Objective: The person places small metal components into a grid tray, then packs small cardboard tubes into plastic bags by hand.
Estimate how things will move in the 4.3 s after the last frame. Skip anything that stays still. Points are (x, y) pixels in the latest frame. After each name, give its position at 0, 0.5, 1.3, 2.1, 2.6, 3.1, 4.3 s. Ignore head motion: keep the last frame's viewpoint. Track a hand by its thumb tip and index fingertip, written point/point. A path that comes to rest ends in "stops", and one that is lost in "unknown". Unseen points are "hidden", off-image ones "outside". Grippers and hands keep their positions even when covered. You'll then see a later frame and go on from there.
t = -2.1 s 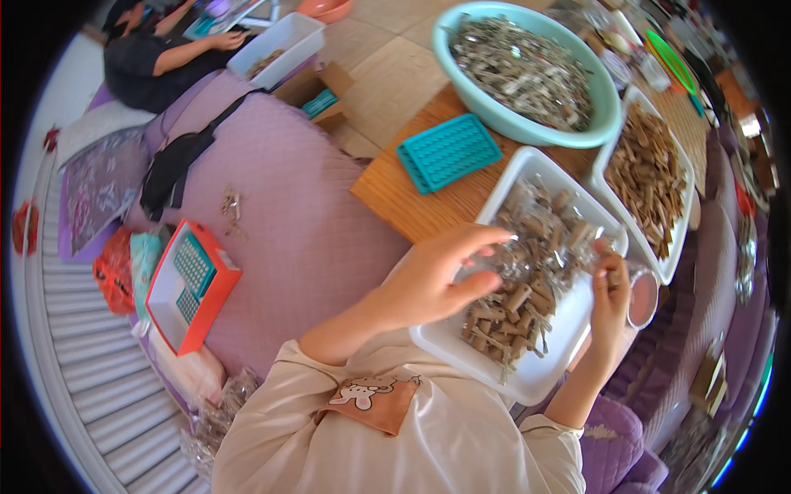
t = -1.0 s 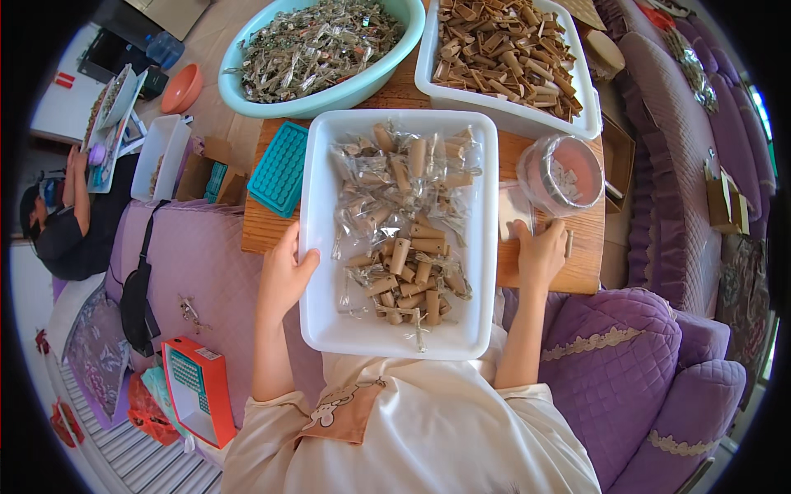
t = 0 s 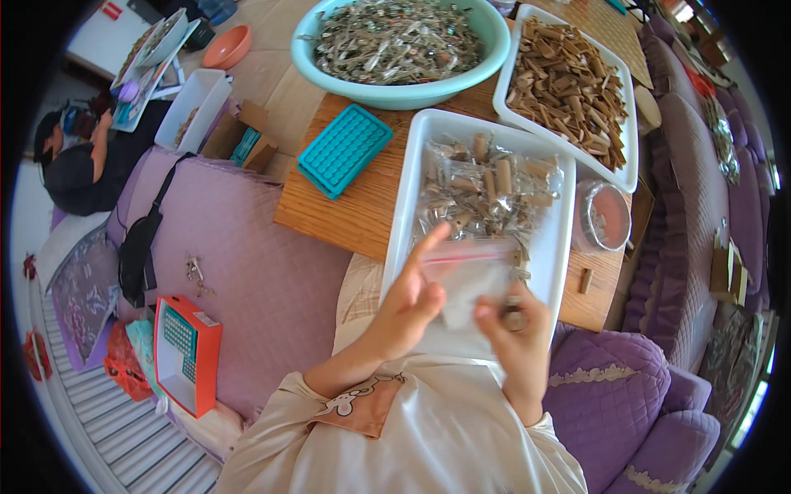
stack of clear plastic bags: (470, 282) (331, 145) (336, 156) stops
cardboard tube with twine: (513, 316) (528, 290) (538, 283) (548, 276) (552, 284) (537, 274) (530, 236)
small clear plastic bag: hidden hidden hidden (330, 151) (345, 209) (386, 207) (480, 263)
left hand: (441, 283)/(444, 230) (329, 130)/(331, 125) (328, 153)/(323, 133) (328, 160)/(322, 150) (342, 220)/(317, 187) (377, 246)/(365, 207) (465, 304)/(472, 263)
right hand: (477, 310)/(488, 304) (503, 283)/(510, 268) (521, 273)/(525, 262) (547, 270)/(542, 266) (570, 269)/(550, 252) (555, 261)/(548, 257) (510, 243)/(522, 211)

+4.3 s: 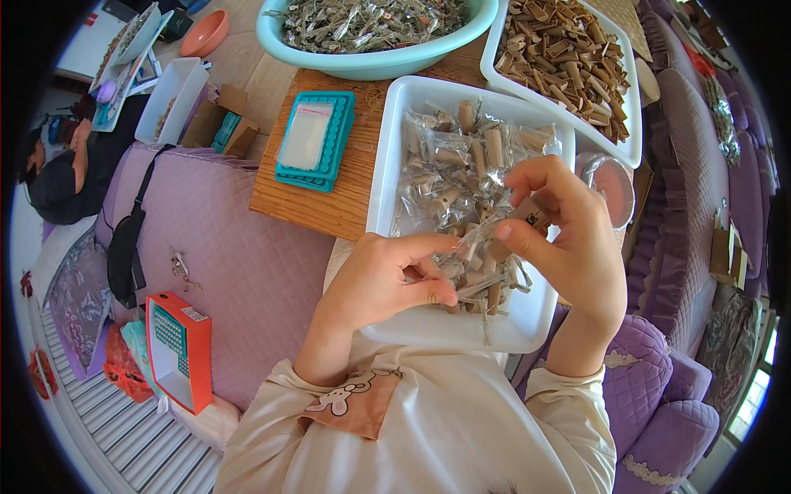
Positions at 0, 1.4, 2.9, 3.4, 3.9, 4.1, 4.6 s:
cardboard tube with twine: (526, 220) (529, 235) (499, 260) (496, 258) (486, 259) (483, 259) (477, 264)
left hand: (452, 296)/(459, 248) (478, 284)/(483, 225) (488, 294)/(488, 223) (482, 284)/(480, 216) (481, 286)/(469, 196) (485, 284)/(462, 194) (487, 271)/(470, 196)
right hand: (502, 229)/(517, 190) (521, 243)/(528, 194) (488, 276)/(495, 233) (484, 272)/(503, 234) (469, 297)/(499, 243) (460, 296)/(490, 251) (465, 279)/(485, 271)

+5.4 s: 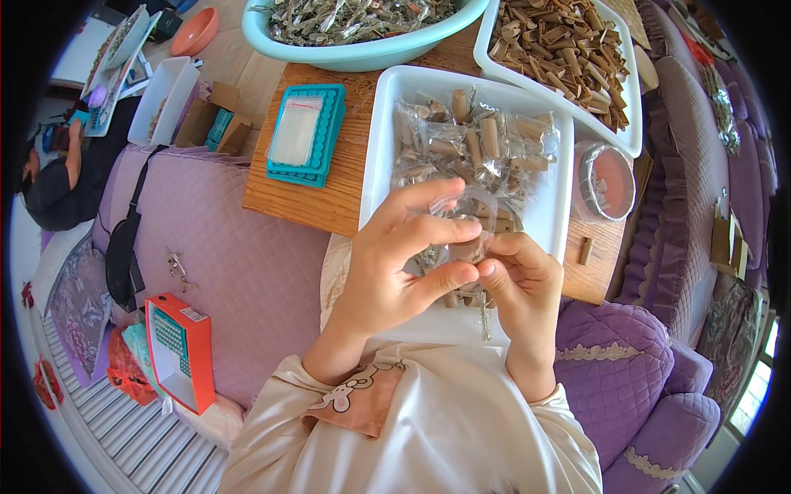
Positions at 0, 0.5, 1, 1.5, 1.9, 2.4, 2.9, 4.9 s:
cardboard tube with twine: (467, 247) (458, 258) (469, 266) (480, 274) (465, 280) (485, 278) (478, 97) (480, 99)
small clear plastic bag: (467, 235) (456, 253) (455, 249) (468, 267) (458, 273) (478, 273) (475, 100) (478, 98)
left hand: (482, 279)/(464, 232) (480, 292)/(463, 254) (434, 246)/(453, 232) (426, 242)/(425, 243) (444, 241)/(431, 245) (443, 258)/(412, 244) (296, 166)/(303, 165) (462, 266)/(440, 251)
right hand: (474, 264)/(476, 244) (485, 247)/(460, 222) (455, 263)/(448, 243) (487, 254)/(472, 232) (494, 240)/(463, 223) (484, 239)/(516, 264) (493, 130)/(503, 107) (469, 253)/(470, 224)

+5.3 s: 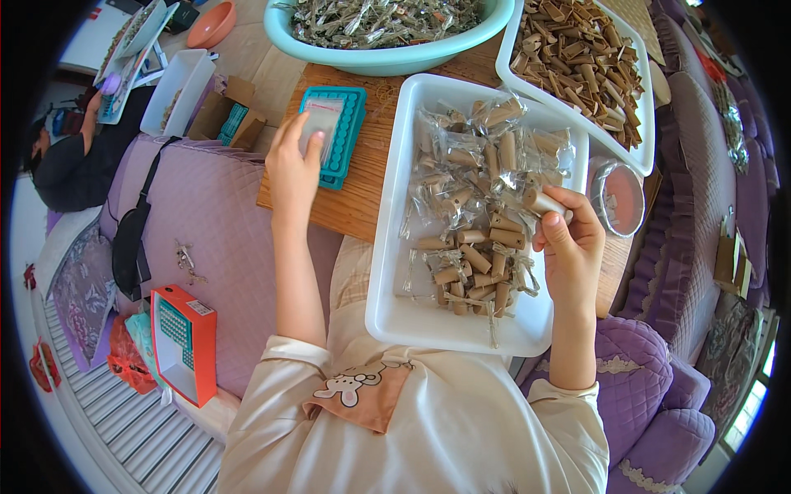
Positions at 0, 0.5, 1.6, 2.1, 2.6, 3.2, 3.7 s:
cardboard tube with twine: (548, 204) (579, 197) (513, 203) (490, 229) (464, 236) (457, 237) hidden
small clear plastic bag: hidden (316, 128) (450, 213) (458, 233) (462, 233) (460, 234) (476, 257)
left hand: (322, 133)/(311, 112) (310, 132)/(302, 122) (436, 240)/(431, 202) (468, 257)/(469, 210) (477, 252)/(472, 200) (481, 252)/(468, 199) (461, 246)/(472, 246)
right hand: (545, 214)/(541, 193) (585, 204)/(582, 186) (526, 217)/(544, 197) (508, 225)/(517, 215) (472, 263)/(490, 227) (485, 236)/(476, 224) (483, 252)/(478, 236)

